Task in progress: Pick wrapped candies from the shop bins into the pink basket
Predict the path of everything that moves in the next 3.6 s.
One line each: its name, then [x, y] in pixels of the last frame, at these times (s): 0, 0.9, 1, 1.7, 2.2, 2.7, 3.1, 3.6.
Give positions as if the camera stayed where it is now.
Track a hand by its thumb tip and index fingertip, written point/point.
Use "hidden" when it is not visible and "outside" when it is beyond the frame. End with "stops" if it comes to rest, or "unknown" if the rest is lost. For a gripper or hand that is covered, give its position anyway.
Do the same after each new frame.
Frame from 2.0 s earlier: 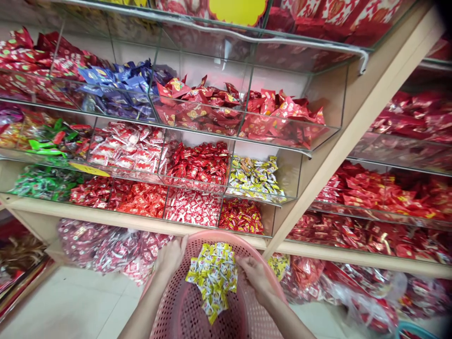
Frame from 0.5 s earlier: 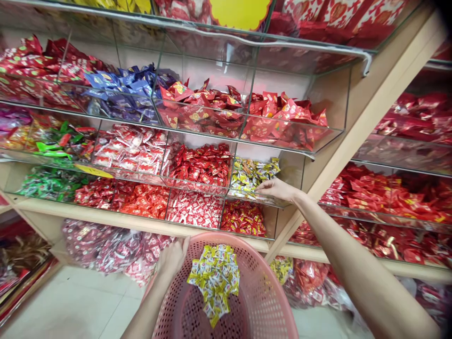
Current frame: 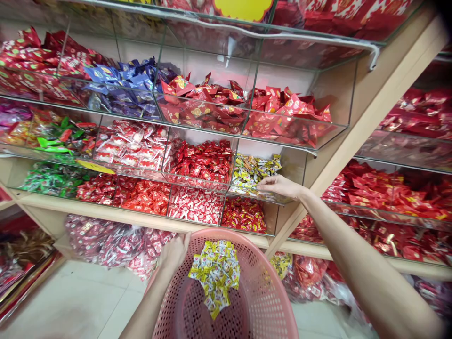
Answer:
yellow and white wrapped candy: [261, 186] [225, 253] [219, 262] [215, 262] hidden hidden hidden hidden
right hand: [259, 188]/[257, 190] [226, 255]/[226, 249] [220, 265]/[220, 261] [214, 269]/[216, 270] [214, 267]/[216, 266] [214, 279]/[219, 271] [215, 277]/[219, 270] [259, 284]/[260, 276]

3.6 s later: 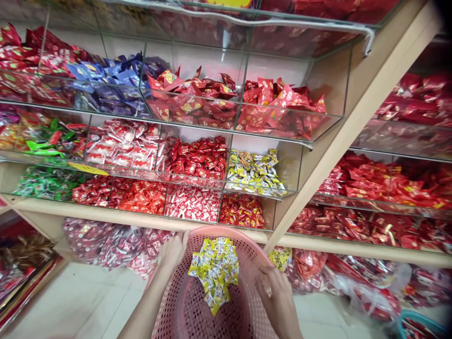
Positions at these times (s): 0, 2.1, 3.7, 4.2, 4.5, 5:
pink plastic basket: [220, 292] [226, 291] [226, 290] [230, 297] [231, 298] [234, 300]
red and gold wrapped candy: hidden hidden [254, 223] [258, 226] [251, 232] [231, 265]
right hand: [257, 280]/[258, 272] [243, 248]/[240, 233] [250, 222]/[257, 220] [257, 223]/[261, 219] [250, 233]/[252, 230] [234, 269]/[232, 266]

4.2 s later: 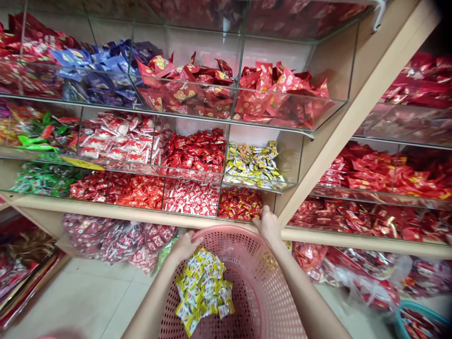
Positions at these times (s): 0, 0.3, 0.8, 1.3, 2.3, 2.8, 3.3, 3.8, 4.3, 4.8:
red and gold wrapped candy: [255, 218] [248, 224] [228, 258] [226, 259] [211, 264] stops
red and gold wrapped candy: hidden hidden hidden hidden [250, 213] [259, 215] [225, 254] [226, 262] [223, 265] [224, 267]
left hand: [202, 238]/[197, 241] [201, 238]/[197, 240] [211, 225]/[204, 235] [214, 228]/[202, 235] [205, 229]/[193, 238] [214, 229]/[202, 234] [206, 235]/[194, 241] [212, 226]/[199, 231] [212, 227]/[202, 235] [210, 229]/[203, 225]
right hand: [257, 217]/[260, 213] [249, 226]/[251, 223] [234, 262]/[232, 260] [231, 256]/[229, 254] [251, 214]/[248, 215] [259, 215]/[257, 216] [230, 251]/[232, 254] [230, 260]/[232, 264] [229, 264]/[230, 268] [235, 257]/[234, 261]

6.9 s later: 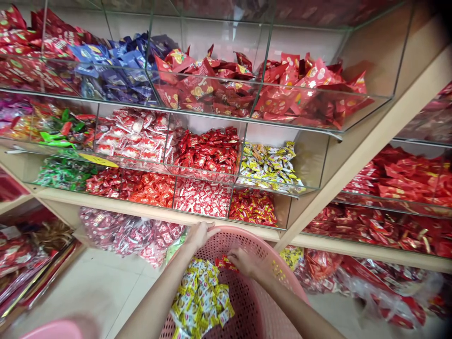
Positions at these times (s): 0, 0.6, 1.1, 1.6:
pink plastic basket: [232, 289] [233, 286] [235, 287] [225, 315]
red and gold wrapped candy: hidden hidden [257, 213] [228, 267]
left hand: [219, 231]/[213, 222] [218, 231]/[213, 223] [219, 231]/[214, 223] [212, 239]/[204, 243]
right hand: [231, 257]/[231, 265] [243, 220]/[240, 222] [259, 214]/[255, 216] [230, 263]/[232, 268]

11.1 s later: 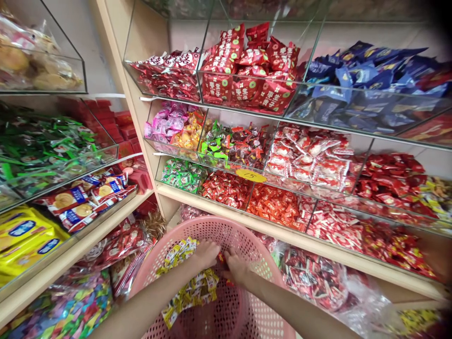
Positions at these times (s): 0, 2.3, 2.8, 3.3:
left hand: [216, 260]/[217, 253] [206, 248]/[211, 246] [208, 218]/[211, 220] [221, 193]/[221, 181]

